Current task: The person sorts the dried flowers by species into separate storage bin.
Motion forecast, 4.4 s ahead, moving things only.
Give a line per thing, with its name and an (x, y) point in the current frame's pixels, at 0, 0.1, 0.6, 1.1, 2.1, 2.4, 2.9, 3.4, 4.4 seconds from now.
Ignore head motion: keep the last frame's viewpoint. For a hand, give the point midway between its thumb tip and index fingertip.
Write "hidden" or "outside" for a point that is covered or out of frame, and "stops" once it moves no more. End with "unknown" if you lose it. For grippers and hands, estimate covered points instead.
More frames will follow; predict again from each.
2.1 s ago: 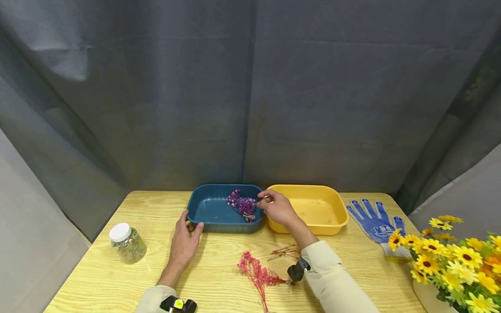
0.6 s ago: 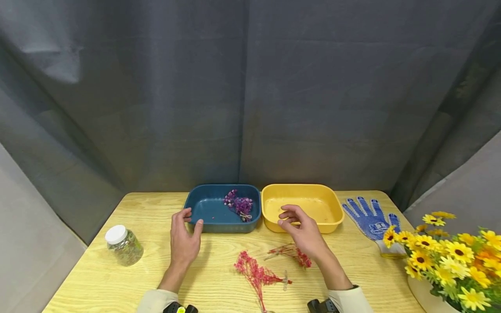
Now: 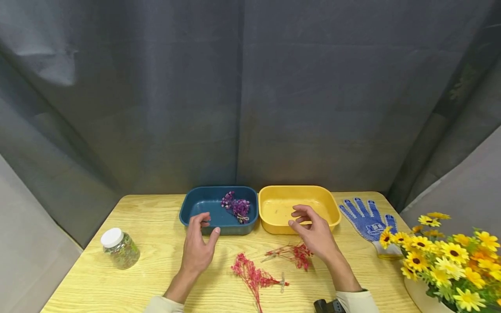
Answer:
long red dried flower sprig: (247, 273) (247, 273) (247, 273) (247, 273) (247, 273) (248, 272) (241, 264) (240, 258) (259, 226)
left hand: (223, 219) (226, 221) (242, 229) (256, 246) (261, 281) (266, 290) (251, 282) (249, 271) (268, 243)
right hand: (297, 213) (299, 213) (320, 211) (334, 212) (340, 214) stops

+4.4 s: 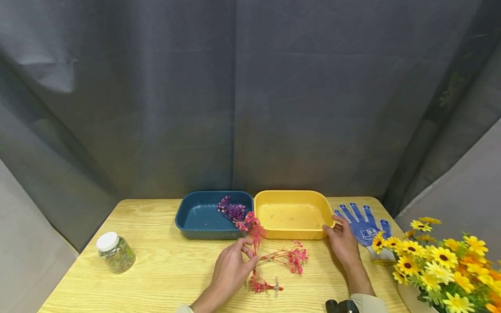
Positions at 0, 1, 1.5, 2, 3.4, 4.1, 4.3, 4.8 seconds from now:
long red dried flower sprig: (253, 230) (266, 196) (269, 195) (268, 204) stops
left hand: (263, 247) (275, 208) (279, 205) (278, 209) (279, 243) (278, 255) stops

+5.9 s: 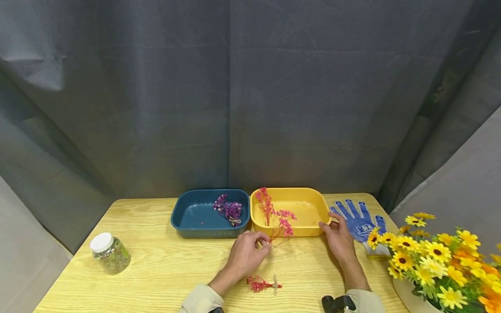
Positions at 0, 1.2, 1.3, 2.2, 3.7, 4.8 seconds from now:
branching pink dried flower sprig: (282, 225) (277, 196) (278, 195) (281, 208) stops
left hand: (277, 241) (277, 211) (277, 210) (279, 217) (276, 250) (265, 273)

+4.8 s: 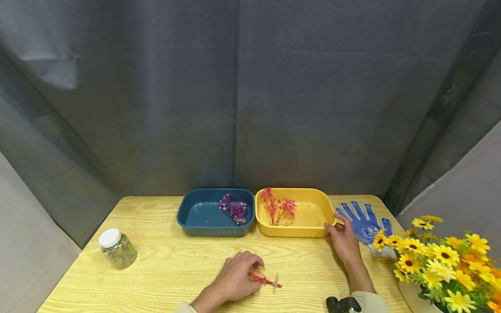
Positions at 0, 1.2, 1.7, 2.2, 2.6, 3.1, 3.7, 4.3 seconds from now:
small tied red dried flower bunch: (261, 279) (265, 263) (265, 260) (267, 247) (267, 232) (270, 212) (274, 206) (276, 211)
left hand: (269, 272) (274, 257) (271, 253) (273, 240) (275, 225) (276, 209) (278, 200) (276, 203)

